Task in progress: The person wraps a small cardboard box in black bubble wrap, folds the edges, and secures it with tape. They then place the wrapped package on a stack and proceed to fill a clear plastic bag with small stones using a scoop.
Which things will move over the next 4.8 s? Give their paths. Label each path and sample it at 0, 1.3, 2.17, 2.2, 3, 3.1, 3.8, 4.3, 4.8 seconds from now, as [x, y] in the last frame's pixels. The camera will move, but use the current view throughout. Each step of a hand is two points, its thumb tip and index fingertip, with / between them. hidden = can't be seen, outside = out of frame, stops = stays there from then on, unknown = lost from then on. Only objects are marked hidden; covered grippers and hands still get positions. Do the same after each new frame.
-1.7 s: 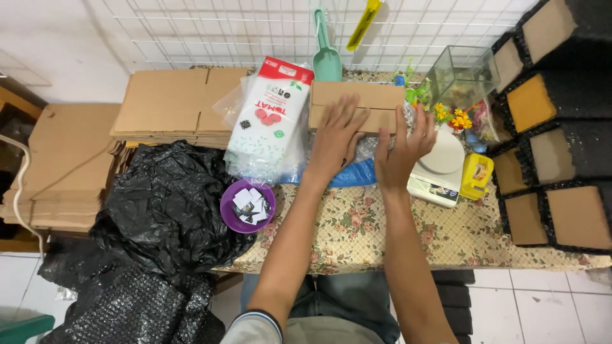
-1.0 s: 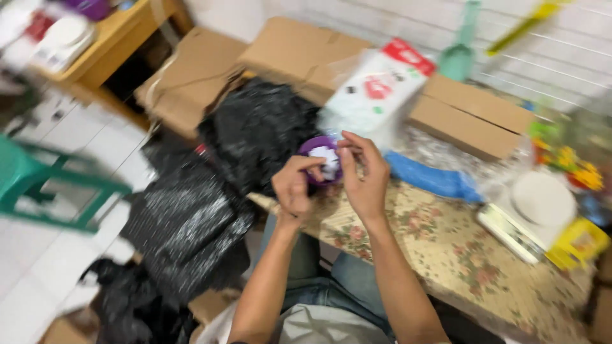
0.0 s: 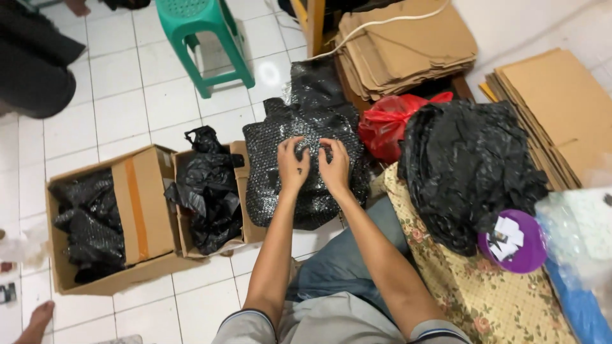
black bubble wrap sheet: [311, 153] [307, 124] [451, 212] [455, 215] outside outside outside outside outside
left hand: [307, 150]/[301, 137] [286, 130]/[297, 113] [536, 174]/[547, 153] [563, 196]/[580, 173] outside outside outside outside outside
right hand: [321, 150]/[320, 140] [347, 111]/[340, 97] [565, 220]/[584, 214] [572, 229]/[589, 223] outside outside outside outside outside

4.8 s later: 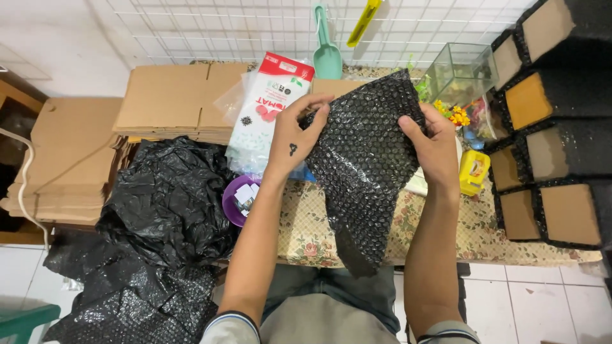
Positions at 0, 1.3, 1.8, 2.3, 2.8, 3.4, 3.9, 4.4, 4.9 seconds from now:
small cardboard box: [335, 88] [335, 88] [335, 88] [335, 88] [357, 98] [449, 88] [452, 95] [385, 103] [360, 112]
black bubble wrap sheet: [364, 162] [353, 151] [365, 176] [352, 160] [345, 179] [346, 165] [353, 160] [360, 162] [360, 164]
left hand: [329, 107]/[334, 98] [281, 93]/[289, 89] [345, 106]/[353, 106] [319, 118]/[299, 92] [310, 122]/[309, 107] [319, 101]/[299, 78] [372, 142]/[369, 134] [365, 150]/[358, 133] [360, 163]/[359, 150]
right hand: [397, 116]/[396, 108] [395, 135]/[396, 118] [381, 119]/[390, 107] [438, 100]/[424, 98] [394, 97]/[397, 102] [498, 106]/[513, 104] [513, 119]/[505, 108] [448, 110]/[429, 101] [414, 99]/[412, 97]

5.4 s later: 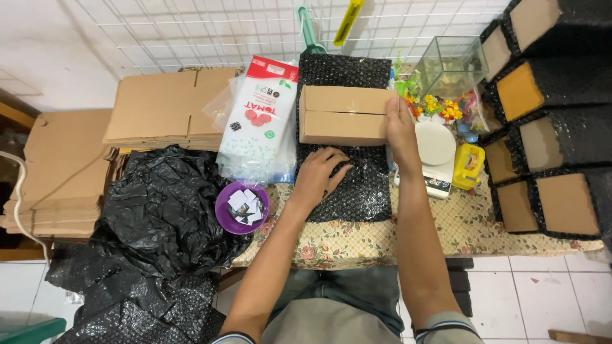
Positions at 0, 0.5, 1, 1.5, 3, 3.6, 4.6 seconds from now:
small cardboard box: [346, 116] [344, 117] [351, 114] [349, 113] [355, 126] [352, 127] [356, 112]
black bubble wrap sheet: [349, 162] [351, 163] [350, 163] [349, 164] [341, 174] [341, 175] [348, 167]
left hand: [349, 166]/[349, 161] [349, 165]/[350, 160] [353, 136]/[353, 109] [358, 138]/[350, 110] [344, 156]/[350, 118] [343, 161]/[346, 120] [348, 146]/[347, 106]
right hand: [390, 93]/[391, 88] [387, 97]/[388, 91] [384, 85]/[396, 67] [376, 80]/[379, 71] [388, 83]/[383, 76] [384, 79]/[385, 72] [394, 75]/[393, 78]

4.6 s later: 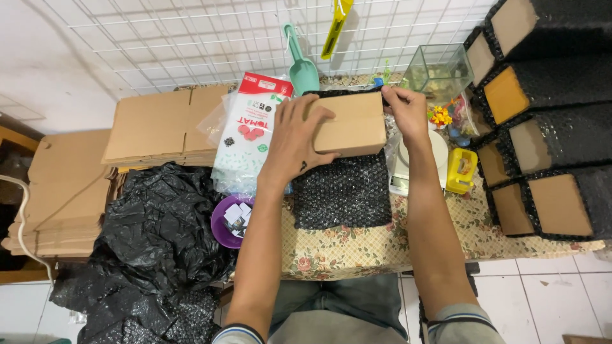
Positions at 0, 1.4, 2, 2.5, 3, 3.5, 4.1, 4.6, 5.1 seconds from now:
small cardboard box: [340, 124] [347, 129] [349, 130] [349, 132] [349, 135] [343, 140] [346, 144] stops
left hand: [338, 157]/[334, 118] [342, 157]/[344, 121] [341, 162]/[345, 125] [346, 160]/[349, 124] [326, 119]/[327, 87] [305, 131]/[312, 118] [347, 152]/[335, 126] [348, 154]/[341, 136] [350, 153]/[339, 139]
right hand: [381, 85]/[381, 88] [391, 92]/[387, 89] [386, 82]/[383, 81] [388, 86]/[383, 85] [383, 113]/[377, 111] [377, 129]/[371, 126] [378, 131]/[374, 130] [357, 149]/[354, 143] [339, 215]/[345, 205]

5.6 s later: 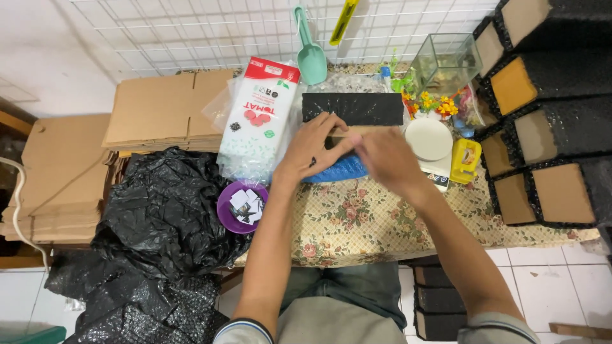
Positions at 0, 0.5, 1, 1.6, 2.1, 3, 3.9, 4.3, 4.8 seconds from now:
small cardboard box: [352, 130] [353, 122] [353, 122] [352, 121] [356, 119] [352, 119] [353, 117] [360, 110] [358, 113]
left hand: [357, 141]/[347, 134] [340, 113]/[337, 121] [331, 109]/[326, 111] [324, 104]/[316, 111] [325, 106]/[316, 110] [357, 131]/[342, 106] [354, 124]/[331, 99] [336, 89]/[323, 95] [332, 122]/[307, 107]
right hand: [354, 150]/[365, 159] [374, 123]/[385, 114] [377, 110]/[386, 111] [377, 104]/[385, 108] [326, 134]/[330, 107] [355, 136]/[366, 104] [367, 147]/[383, 112] [370, 129]/[406, 81] [384, 87]/[393, 91]

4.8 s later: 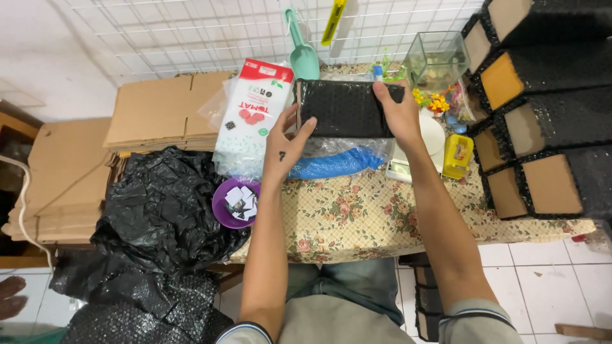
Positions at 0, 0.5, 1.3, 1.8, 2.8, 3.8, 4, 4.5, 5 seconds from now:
left hand: [319, 116]/[297, 103] [305, 118]/[296, 133] [350, 132]/[351, 109] [416, 161]/[421, 157] [469, 152]/[471, 144] [472, 152]/[482, 145] [472, 153]/[479, 147] [470, 152]/[475, 146] [468, 152]/[473, 145]
right hand: [372, 83]/[382, 88] [351, 87]/[373, 102] [377, 89]/[380, 108] [463, 147]/[461, 146] [466, 162]/[467, 164] [469, 163]/[482, 159] [467, 165]/[478, 162] [469, 169]/[480, 162] [462, 173]/[480, 162]

